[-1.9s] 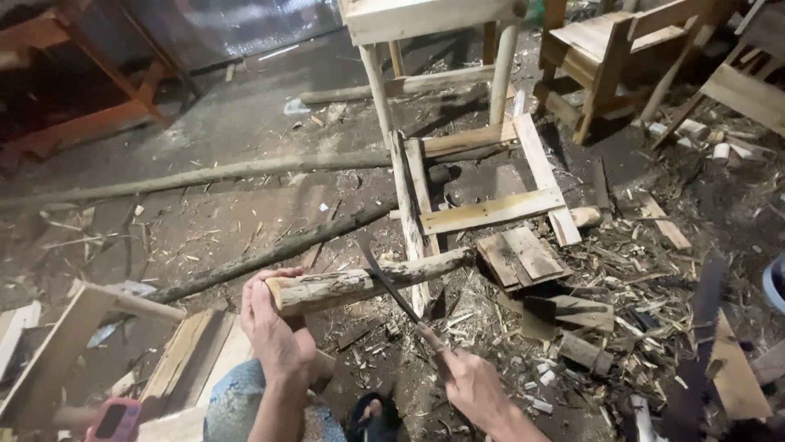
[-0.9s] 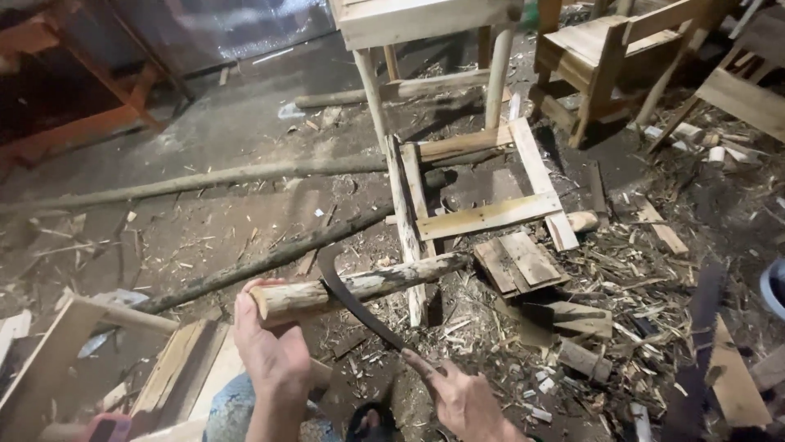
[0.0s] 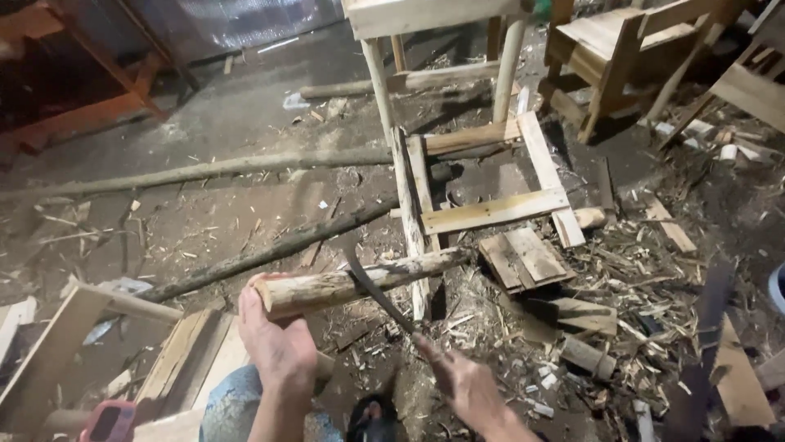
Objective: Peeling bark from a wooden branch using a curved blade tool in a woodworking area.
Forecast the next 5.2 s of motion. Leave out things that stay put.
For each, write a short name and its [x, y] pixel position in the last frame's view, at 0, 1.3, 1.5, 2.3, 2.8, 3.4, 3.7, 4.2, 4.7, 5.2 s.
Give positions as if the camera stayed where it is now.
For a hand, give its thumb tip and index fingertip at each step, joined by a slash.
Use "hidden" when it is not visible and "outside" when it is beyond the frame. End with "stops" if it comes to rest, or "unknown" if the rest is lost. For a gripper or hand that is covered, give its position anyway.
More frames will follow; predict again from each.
pale peeled wooden branch: [361, 280] [361, 277] [361, 279] [361, 278] [361, 276] [357, 268] [355, 263] [370, 272] [361, 320] [357, 314]
curved blade tool: [390, 308] [385, 303] [373, 314] [382, 299] [407, 290] [476, 282] [544, 300] [589, 220] [499, 181] [468, 287]
left hand: [249, 290]/[267, 277] [254, 292]/[260, 286] [256, 293]/[264, 289] [257, 294]/[265, 294] [257, 296]/[269, 291] [265, 283]/[253, 278] [283, 266]/[267, 264] [337, 284]/[322, 259] [345, 314]/[322, 292] [236, 288]/[240, 266]
right hand: [432, 354]/[424, 328] [425, 356]/[415, 330] [422, 367]/[412, 335] [426, 357]/[412, 328] [433, 357]/[426, 323] [494, 341]/[491, 309] [547, 360]/[552, 324] [593, 334]/[615, 283] [594, 370]/[595, 270] [475, 357]/[470, 366]

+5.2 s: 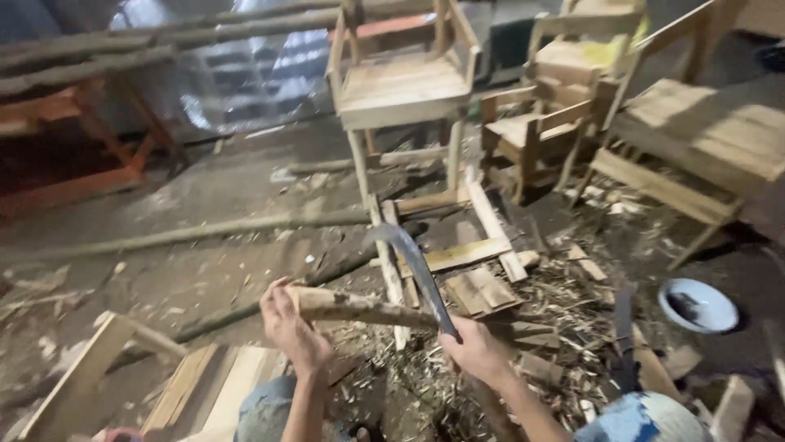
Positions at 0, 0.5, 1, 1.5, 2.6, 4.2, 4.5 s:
pale peeled wooden branch: [362, 309] [372, 301] [367, 298] [373, 294] [381, 299] [381, 353] [411, 361]
curved blade tool: [432, 292] [369, 322] [345, 333] [348, 330] [357, 339] [497, 280] [504, 275]
left hand: [284, 292]/[283, 282] [287, 296]/[288, 294] [291, 299]/[294, 294] [297, 299]/[302, 292] [314, 295]/[316, 291] [354, 346]/[386, 334] [394, 368]/[414, 363]
right hand: [441, 340]/[439, 348] [399, 357]/[388, 336] [376, 370]/[370, 352] [381, 381]/[376, 350] [407, 381]/[396, 352] [495, 312]/[484, 309] [501, 305]/[489, 301]

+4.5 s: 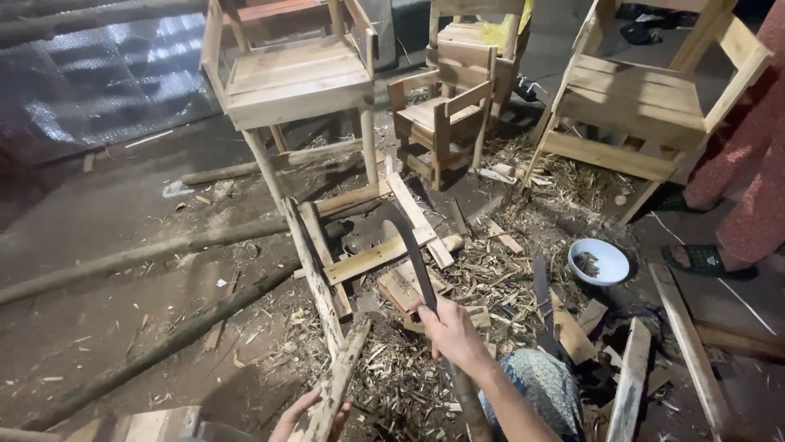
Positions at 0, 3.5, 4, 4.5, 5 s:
pale peeled wooden branch: [337, 381] hidden hidden [326, 349] [288, 354]
curved blade tool: [422, 276] [500, 309] [488, 320] [489, 334] [489, 337]
right hand: [422, 310]/[409, 307] [522, 328]/[523, 336] [504, 345]/[512, 341] [518, 368]/[516, 344] [505, 364]/[518, 341]

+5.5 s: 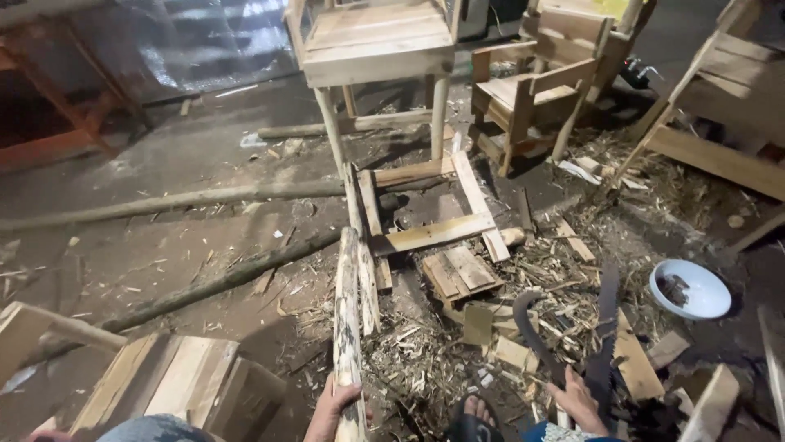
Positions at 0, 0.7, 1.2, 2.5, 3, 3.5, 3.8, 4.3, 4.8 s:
pale peeled wooden branch: [347, 331] [346, 259] [352, 251] [342, 249] stops
branch with mottled bark patches: [362, 246] [362, 246] [362, 246] [362, 246] [386, 239] [363, 308] [342, 377] [318, 324] [324, 312]
curved blade tool: [543, 354] [544, 348] [543, 347] [546, 334] stops
sandpaper piece: [477, 325] [477, 325] [477, 325] [477, 325] [531, 324] [470, 212] [420, 229] [383, 301] [350, 300]
left hand: [356, 389]/[354, 375] [364, 292]/[344, 275] [369, 295]/[342, 270] [397, 309]/[385, 309] [386, 292]/[392, 295] [294, 420]/[324, 381] outside [226, 324]/[251, 322] [256, 315]/[273, 304]
right hand: [547, 385]/[570, 366] [546, 389]/[574, 367] [544, 386]/[574, 362] [486, 315]/[494, 305] [538, 320]/[545, 305] [454, 237]/[467, 206] [407, 238]/[401, 233] [386, 315]/[377, 294] [354, 328]/[331, 294]

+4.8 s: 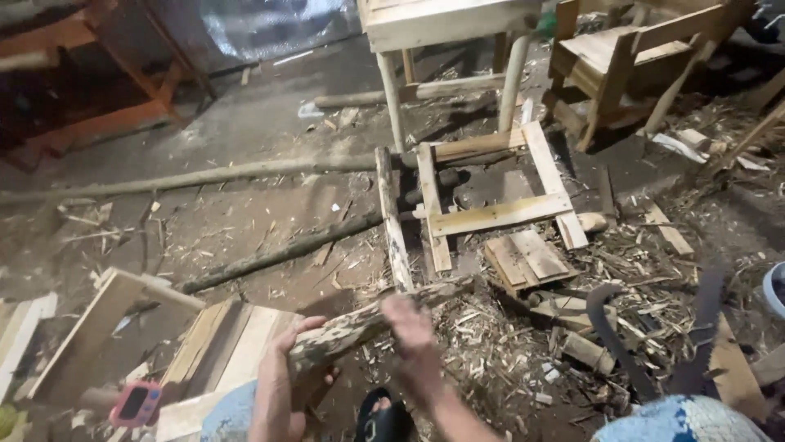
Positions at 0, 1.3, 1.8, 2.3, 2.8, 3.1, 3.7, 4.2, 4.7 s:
sandpaper piece: [402, 302] [413, 289] [393, 309] [380, 311] [381, 310] [319, 358] [416, 308] [382, 306] [399, 297]
left hand: [301, 334]/[321, 319] [263, 324]/[306, 321] [261, 323]/[308, 324] [265, 323]/[308, 317] [267, 324]/[315, 315] [272, 318]/[312, 311] [271, 317]/[305, 310] [281, 321]/[303, 306] [296, 345]/[319, 318]
right hand: [407, 341]/[383, 302] [425, 323]/[406, 288] [391, 318]/[383, 301] [376, 320]/[365, 303] [400, 322]/[381, 299] [358, 401]/[319, 332] [440, 324]/[419, 290] [392, 333]/[369, 303] [415, 303]/[403, 289]

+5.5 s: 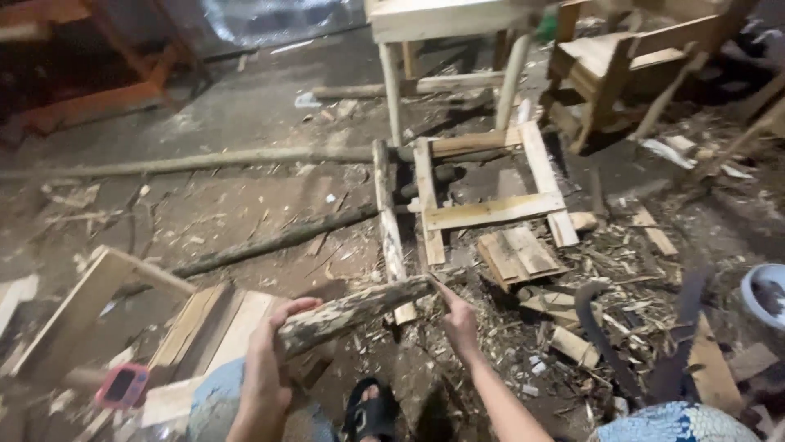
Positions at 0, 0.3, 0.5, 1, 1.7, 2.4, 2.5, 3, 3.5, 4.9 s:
branch with mottled bark patches: [368, 304] [372, 303] [379, 296] [372, 287] [375, 300] [377, 302] [380, 299] [386, 294] stops
curved blade tool: [606, 349] [606, 349] [606, 349] [596, 335] [405, 308] [414, 298] [420, 290] [417, 299] [418, 298] [435, 297]
sandpaper piece: [435, 282] [515, 281] [523, 271] stops
left hand: [288, 312]/[313, 301] [286, 304]/[317, 294] [296, 300]/[324, 290] [281, 284]/[307, 277] [296, 285]/[311, 306] [293, 310]/[308, 326] [297, 309]/[311, 327] [312, 312]/[319, 333] [317, 313]/[326, 334] [310, 311]/[316, 328]
right hand: [446, 303]/[429, 278] [510, 288]/[506, 291] [527, 275]/[522, 284] [587, 349]/[613, 354] [417, 318]/[420, 316] [419, 317]/[419, 330] [421, 318]/[423, 337] [431, 338]/[428, 343] [428, 330]/[424, 341] [441, 318]/[435, 323]

